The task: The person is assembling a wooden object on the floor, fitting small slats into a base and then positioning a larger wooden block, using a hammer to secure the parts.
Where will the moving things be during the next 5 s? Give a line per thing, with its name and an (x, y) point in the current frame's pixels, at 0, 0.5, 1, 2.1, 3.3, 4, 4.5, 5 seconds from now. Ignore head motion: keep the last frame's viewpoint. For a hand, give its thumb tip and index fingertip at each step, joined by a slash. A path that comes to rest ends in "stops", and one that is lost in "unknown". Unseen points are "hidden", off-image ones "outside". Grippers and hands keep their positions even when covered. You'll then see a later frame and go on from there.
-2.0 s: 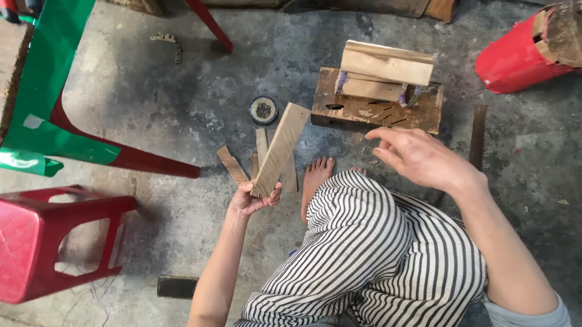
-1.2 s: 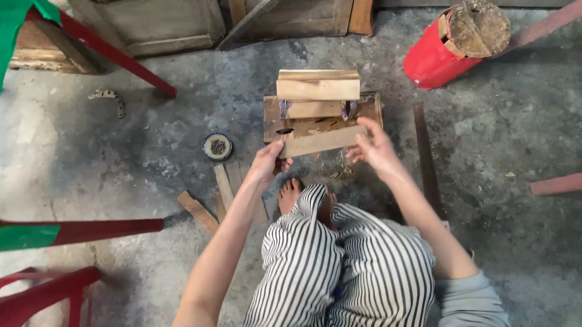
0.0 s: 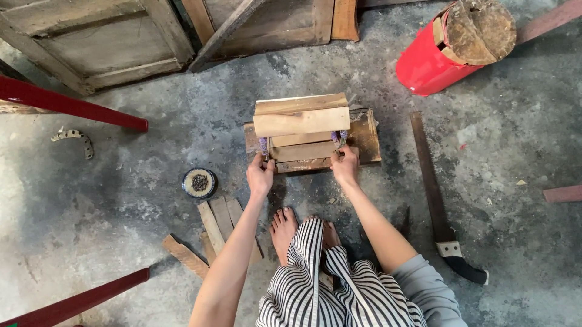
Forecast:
left hand: (269, 161)/(262, 153) (269, 163)/(263, 154) (269, 163)/(262, 154) (264, 159)/(263, 150) (259, 146)/(259, 148) (260, 151)/(262, 150) stops
right hand: (334, 155)/(338, 151) (334, 152)/(337, 151) (333, 153)/(336, 153) (339, 150)/(337, 150) (346, 134)/(347, 139) (340, 144)/(337, 145) (339, 144)/(338, 142) (340, 143)/(342, 140)

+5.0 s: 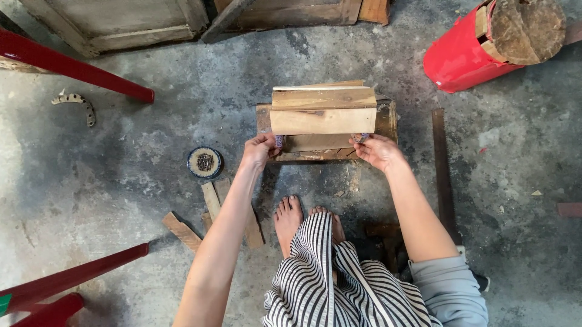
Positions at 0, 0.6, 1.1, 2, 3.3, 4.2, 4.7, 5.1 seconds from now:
curved wooden slat assembly: (323, 113) (323, 116) (322, 114) (322, 118) (320, 114) (321, 133) stops

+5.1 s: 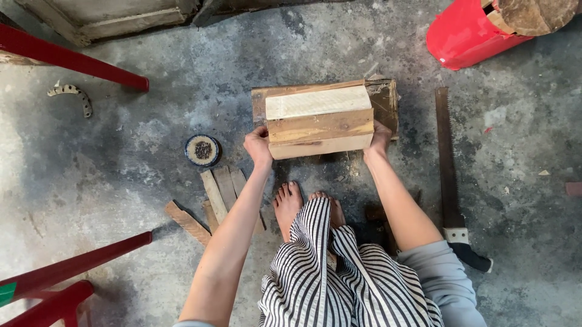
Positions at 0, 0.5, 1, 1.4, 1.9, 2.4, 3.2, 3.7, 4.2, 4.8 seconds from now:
curved wooden slat assembly: (319, 121) (321, 109) (324, 103) (324, 106) (310, 108) (270, 112) (267, 110) (263, 111) (263, 114) (261, 115)
left hand: (274, 131)/(272, 131) (272, 116)/(273, 116) (272, 100)/(273, 97) (273, 100)/(275, 99) (264, 102)/(266, 101) (232, 91)/(230, 105) (224, 92)/(228, 101) (219, 93)/(225, 100) stops
right hand: (367, 122)/(364, 119) (369, 117)/(366, 116) (375, 106)/(368, 103) (372, 103)/(369, 102) (361, 106)/(358, 103) (325, 123)/(323, 114) (323, 123)/(321, 112) (319, 119)/(322, 111) (323, 130)/(319, 113) (320, 119)/(320, 111)

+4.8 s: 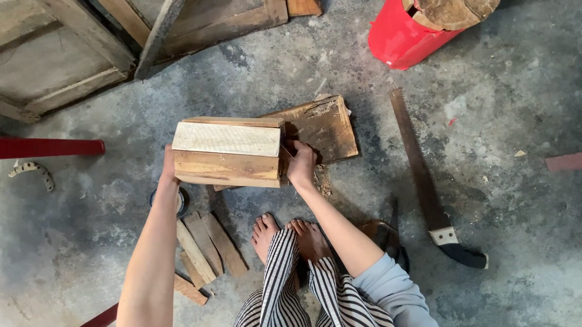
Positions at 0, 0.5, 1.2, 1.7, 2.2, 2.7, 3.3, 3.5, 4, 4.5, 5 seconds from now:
left hand: (183, 138)/(193, 143) (180, 142)/(189, 147) (179, 141)/(189, 146) (177, 133)/(187, 138) (174, 128)/(188, 131) (177, 129)/(188, 132) (181, 130)/(191, 134) (181, 130)/(190, 133) (183, 131)/(191, 136) stops
right hand: (286, 147)/(283, 138) (283, 142)/(285, 141) (284, 136)/(285, 139) (288, 133)/(288, 137) (285, 150)/(284, 137) (284, 145)/(285, 138) (284, 146)/(285, 139) (285, 145)/(287, 139) (290, 147)/(286, 138) stops

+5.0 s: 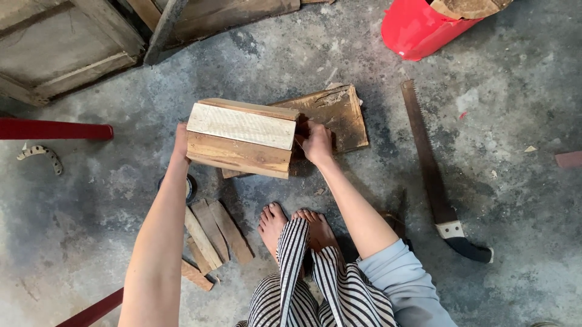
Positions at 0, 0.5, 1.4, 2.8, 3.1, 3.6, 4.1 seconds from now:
left hand: (195, 122)/(203, 128) (195, 122)/(204, 128) (190, 134)/(201, 135) (203, 114)/(200, 133) (197, 113)/(205, 117) (200, 105)/(205, 111) (203, 97)/(214, 100)
right hand: (302, 141)/(299, 133) (298, 138)/(296, 132) (298, 135)/(300, 128) (297, 134)/(301, 127) (301, 137)/(303, 131) (304, 148)/(307, 141) (301, 153)/(305, 146)

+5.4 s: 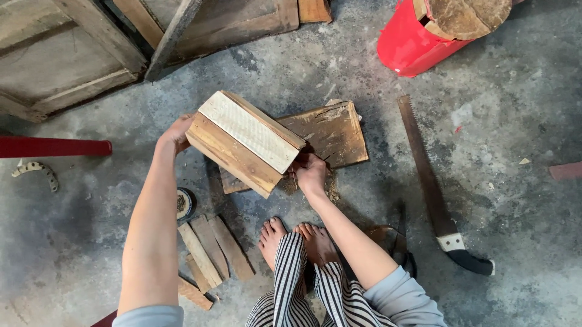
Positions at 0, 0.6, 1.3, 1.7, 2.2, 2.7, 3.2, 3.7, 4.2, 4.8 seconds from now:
left hand: (202, 110)/(207, 124) (187, 98)/(207, 109) (283, 155)/(256, 119) (290, 143)/(283, 119) (289, 143)/(281, 123) (289, 143)/(283, 123) (290, 145)/(283, 123) (289, 145)/(283, 124) (289, 146)/(282, 124) (291, 150)/(281, 124)
right hand: (295, 164)/(298, 156) (295, 162)/(298, 156) (296, 156)/(299, 151) (298, 155)/(300, 150) (298, 156)/(302, 151) (305, 180)/(297, 164) (307, 183)/(299, 173) (308, 180)/(301, 173) (307, 185)/(295, 176) (307, 186)/(295, 174)

